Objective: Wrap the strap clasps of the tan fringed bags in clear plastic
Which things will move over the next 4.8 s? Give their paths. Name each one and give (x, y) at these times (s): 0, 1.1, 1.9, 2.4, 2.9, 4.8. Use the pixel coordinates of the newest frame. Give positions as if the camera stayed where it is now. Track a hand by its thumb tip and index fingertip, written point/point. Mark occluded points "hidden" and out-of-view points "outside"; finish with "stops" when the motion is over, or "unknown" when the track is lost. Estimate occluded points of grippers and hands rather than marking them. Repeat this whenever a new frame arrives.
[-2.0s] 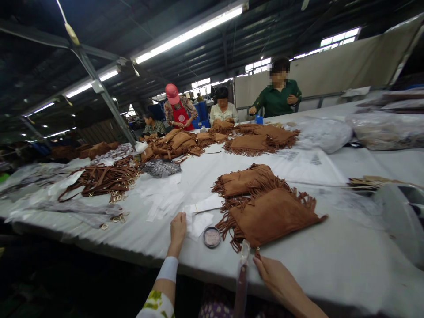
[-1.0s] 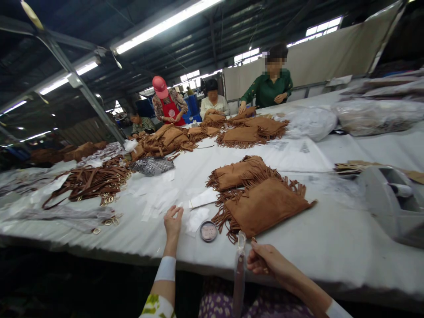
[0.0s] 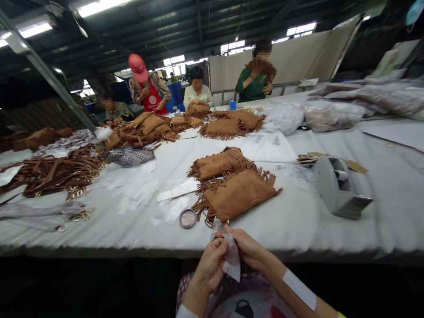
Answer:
tan fringed bag: (238, 194) (238, 193) (239, 200) (239, 201) (239, 203) hidden
clear plastic sleeve: (231, 257) (223, 271) (228, 286) (230, 266) (236, 267) hidden
left hand: (228, 240)/(230, 244) (225, 259)/(223, 261) (234, 261)/(233, 266) (231, 241)/(232, 248) (236, 239)/(234, 243) unknown
right hand: (224, 226)/(220, 240) (222, 231)/(226, 245) (227, 224)/(230, 234) (227, 225)/(235, 235) (228, 228)/(240, 242) unknown

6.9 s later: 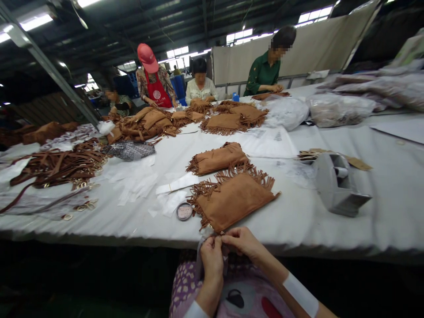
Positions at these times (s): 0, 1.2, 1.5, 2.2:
left hand: (222, 234)/(225, 240) (226, 235)/(225, 235) (220, 232)/(223, 238) (214, 238)/(218, 242)
right hand: (221, 237)/(225, 245) (221, 223)/(230, 236) (221, 228)/(226, 241) (220, 238)/(224, 243)

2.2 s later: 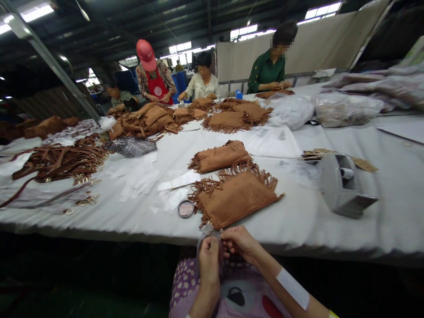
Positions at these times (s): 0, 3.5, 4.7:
clear plastic sleeve: (219, 250) (223, 239) (220, 243)
left hand: (216, 236)/(219, 239) (224, 237)/(224, 251) (217, 233)/(223, 245)
right hand: (222, 236)/(226, 241) (320, 224)/(319, 227) (221, 235)/(225, 242)

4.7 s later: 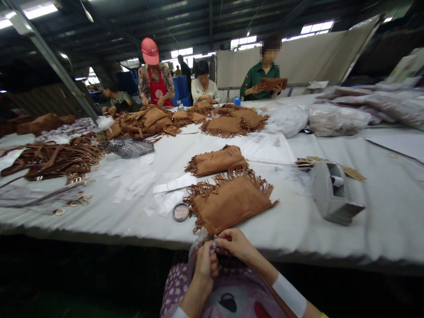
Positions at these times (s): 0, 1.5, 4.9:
tan fringed bag: (231, 202) (233, 203) (215, 140)
tan fringed bag: (217, 162) (217, 162) (243, 166)
right hand: (215, 240)/(218, 246) (217, 237)/(217, 235) (247, 172)/(247, 173)

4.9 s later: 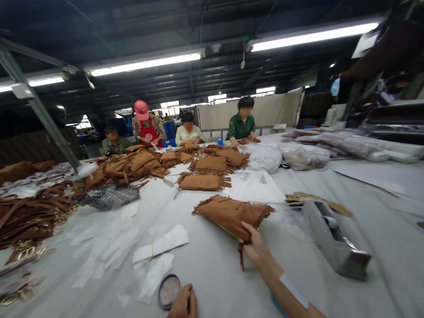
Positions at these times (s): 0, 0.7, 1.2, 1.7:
tan fringed bag: (233, 216) (242, 248) (237, 240) (235, 240)
right hand: (238, 222)/(238, 222) (261, 289)/(258, 286) (235, 299)/(233, 290) outside

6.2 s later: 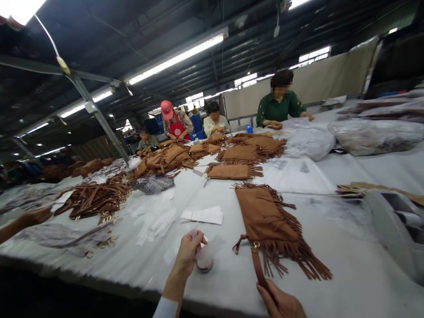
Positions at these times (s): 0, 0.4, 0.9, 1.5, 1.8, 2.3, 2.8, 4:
clear plastic sleeve: (204, 247) (213, 274) (232, 289) (249, 295) outside outside outside outside
left hand: (203, 230)/(203, 237) (211, 252)/(210, 260) (223, 264)/(224, 273) (228, 272)/(231, 283) (231, 311)/(232, 310) (241, 290)/(243, 307) outside outside

